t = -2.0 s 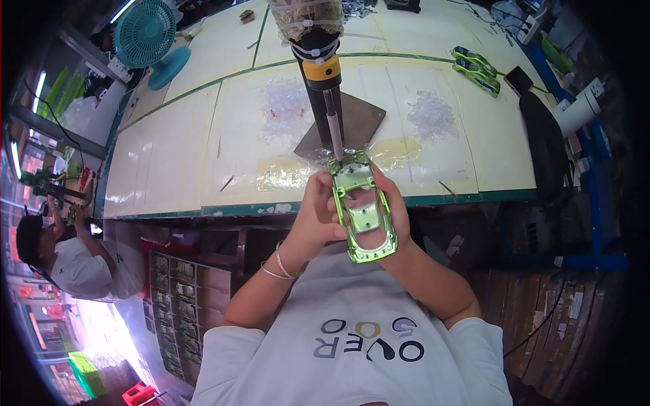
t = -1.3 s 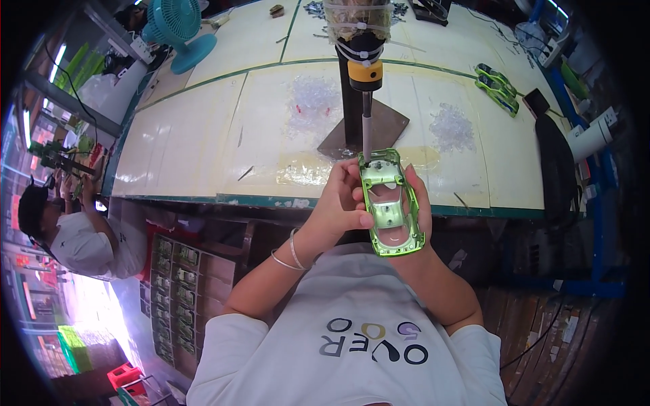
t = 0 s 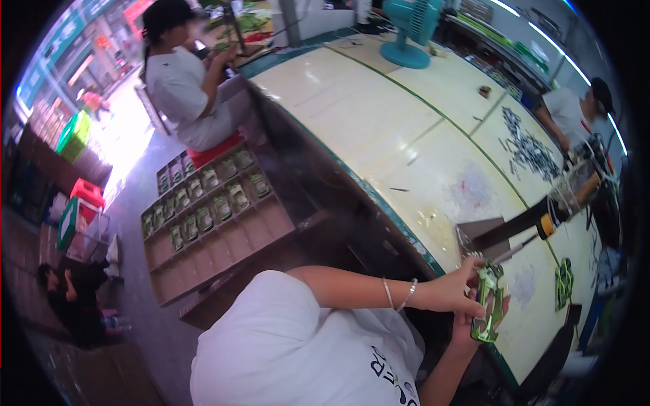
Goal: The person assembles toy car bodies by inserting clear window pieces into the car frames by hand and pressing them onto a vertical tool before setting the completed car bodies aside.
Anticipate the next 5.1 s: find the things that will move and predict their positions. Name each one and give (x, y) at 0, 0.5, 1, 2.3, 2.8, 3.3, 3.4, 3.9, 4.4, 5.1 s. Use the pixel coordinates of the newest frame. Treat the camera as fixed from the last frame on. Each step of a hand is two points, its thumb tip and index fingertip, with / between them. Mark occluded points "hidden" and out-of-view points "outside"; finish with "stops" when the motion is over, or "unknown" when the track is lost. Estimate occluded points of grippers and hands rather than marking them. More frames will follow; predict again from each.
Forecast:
green toy car body: (489, 302) (489, 297) (492, 295) (542, 309) (560, 268) (574, 246) stops
green toy car body: hidden hidden (367, 89) (367, 89) (367, 89) (314, 79) (314, 80) (441, 263) (445, 332) (435, 344)
green toy car body: (561, 287) (561, 287) (561, 287) (561, 287) (569, 260) (581, 239) stops
green toy car body: (568, 279) (568, 279) (568, 279) (568, 279) (573, 253) (586, 232) stops
left hand: (480, 314)/(483, 264) (438, 337)/(465, 260) (433, 342)/(467, 259) outside (457, 358)/(485, 357) (335, 98)/(330, 74) (321, 92)/(316, 82) (383, 281)/(393, 278) (426, 180)/(432, 180) (413, 188)/(416, 185)
right hand: (507, 297)/(491, 277) (497, 285)/(478, 273) (496, 283)/(479, 275) (536, 322)/(548, 314) (552, 280)/(562, 271) (542, 306)/(551, 298) (533, 316)/(541, 309) (416, 281)/(396, 264) (417, 325)/(409, 303) (411, 325)/(404, 310)

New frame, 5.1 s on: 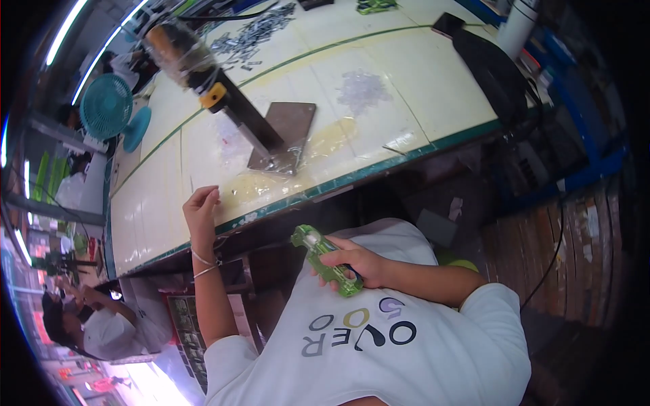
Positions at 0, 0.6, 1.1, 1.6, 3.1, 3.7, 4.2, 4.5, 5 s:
green toy car body: (327, 261) (347, 276) (350, 244) (330, 216) (293, 229) (289, 231) (284, 218) (285, 221) (286, 195)
left hand: (216, 192)/(217, 187) (236, 221)/(235, 208) (318, 261)/(314, 240) (318, 248)/(317, 227) (314, 240)/(326, 230) (322, 247)/(329, 235) (311, 239)/(317, 222) (324, 255)/(301, 214) (303, 229)/(290, 174)
right hand: (323, 258)/(312, 253) (327, 275)/(312, 258) (342, 269)/(343, 216) (342, 250)/(336, 204) (347, 221)/(348, 218) (346, 230)/(345, 229) (330, 249)/(324, 206) (324, 265)/(307, 238) (319, 175)/(303, 165)

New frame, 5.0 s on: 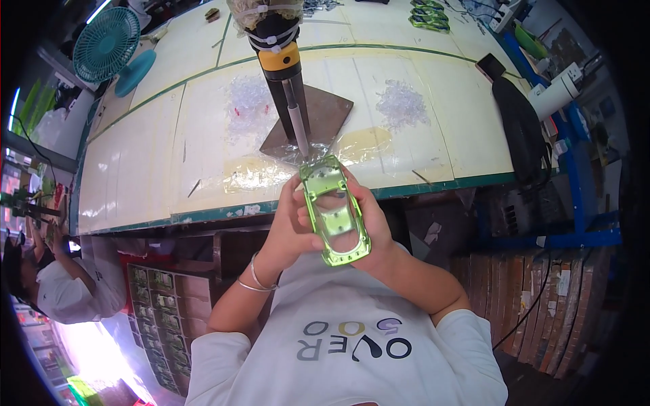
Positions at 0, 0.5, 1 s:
green toy car body: (334, 210) (335, 198) (345, 195)
left hand: (322, 242)/(306, 170) (321, 226)/(305, 154) (329, 213)/(312, 156)
right hand: (345, 182)/(325, 165) (345, 168)/(321, 153) (371, 162)/(318, 163)

